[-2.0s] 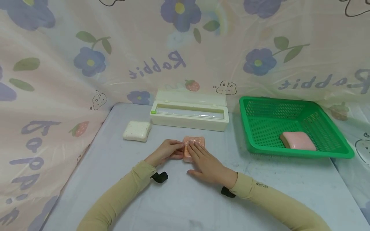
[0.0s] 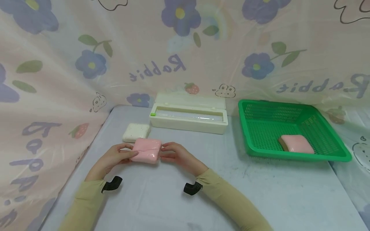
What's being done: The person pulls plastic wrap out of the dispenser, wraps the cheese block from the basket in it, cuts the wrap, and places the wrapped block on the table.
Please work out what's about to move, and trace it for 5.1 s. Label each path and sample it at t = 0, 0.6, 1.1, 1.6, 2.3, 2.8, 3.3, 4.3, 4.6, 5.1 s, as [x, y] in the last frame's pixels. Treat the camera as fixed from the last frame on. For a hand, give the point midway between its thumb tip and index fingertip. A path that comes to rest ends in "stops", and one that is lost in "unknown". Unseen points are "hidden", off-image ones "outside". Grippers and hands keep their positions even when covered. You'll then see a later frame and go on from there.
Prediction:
pink cheese block with a crease: [146, 151] [130, 153] stops
left hand: [136, 152] [119, 155] [119, 154] [128, 133] [160, 110] [165, 111] [165, 115] [167, 110] stops
right hand: [165, 149] [146, 152] [143, 151] [167, 140] [216, 110] [217, 118] [216, 121] [216, 114] stops

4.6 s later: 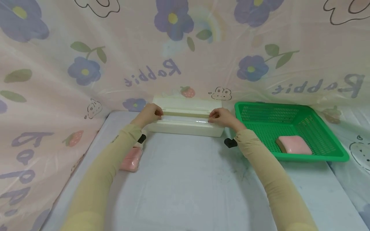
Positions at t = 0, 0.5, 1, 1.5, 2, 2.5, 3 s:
clear plastic wrap sheet: [186, 119] [186, 118] [186, 116] [186, 112] [186, 112] [186, 106] [186, 105]
left hand: [163, 116] [163, 114] [160, 109] [158, 104] [153, 103] [151, 92] [145, 87]
right hand: [211, 119] [213, 117] [216, 112] [219, 108] [222, 109] [229, 99] [233, 95]

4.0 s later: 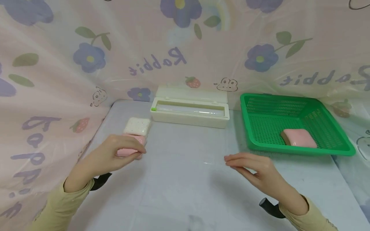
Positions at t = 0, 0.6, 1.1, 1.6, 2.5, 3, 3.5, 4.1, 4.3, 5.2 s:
smooth pink cheese block: [299, 139] [299, 139] [299, 139] [299, 139] [299, 139] [296, 136] [292, 125] [263, 93] [235, 105] [187, 153]
clear plastic wrap sheet: [187, 138] [187, 148] stops
left hand: [143, 156] [156, 175] [153, 175] [150, 174] stops
right hand: [233, 168] [217, 189] [220, 196] [235, 197] [314, 124] [310, 128] [300, 117] [278, 90] [251, 99] [197, 148]

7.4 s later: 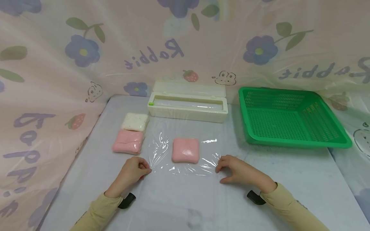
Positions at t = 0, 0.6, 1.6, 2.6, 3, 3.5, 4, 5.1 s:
smooth pink cheese block: [186, 151] [186, 151] [186, 151] [185, 149] [186, 144] [187, 131] [187, 125] [187, 123]
clear plastic wrap sheet: [186, 146] [185, 144] [186, 141] [186, 140] [186, 136] [187, 129] [187, 125] [187, 124]
left hand: [150, 172] [151, 162] [151, 149] [179, 159] [179, 148] [179, 127] [181, 117] [160, 118]
right hand: [220, 178] [222, 167] [221, 157] [193, 155] [193, 145] [196, 127] [199, 118] [216, 123]

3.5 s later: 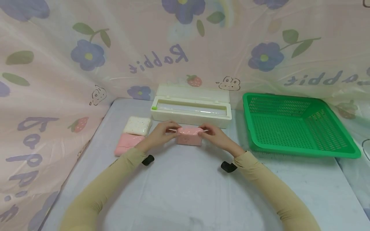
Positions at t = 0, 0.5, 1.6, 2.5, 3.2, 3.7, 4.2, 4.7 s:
smooth pink cheese block: [190, 136] [190, 130] stops
left hand: [182, 132] [184, 121] [163, 122] [165, 125] [156, 120] [158, 110] stops
right hand: [199, 132] [203, 123] [220, 128] [217, 127] [224, 136] [195, 109] [174, 97] [158, 102]

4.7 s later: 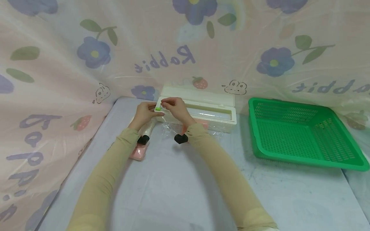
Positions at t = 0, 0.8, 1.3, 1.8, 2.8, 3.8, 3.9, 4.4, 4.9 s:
small green cutter slider: [158, 109] [157, 109] [161, 109] [171, 111] [194, 115] [222, 119] [228, 120] stops
right hand: [163, 103] [159, 107] [163, 108] [173, 109] [197, 114] [226, 119] [230, 120] stops

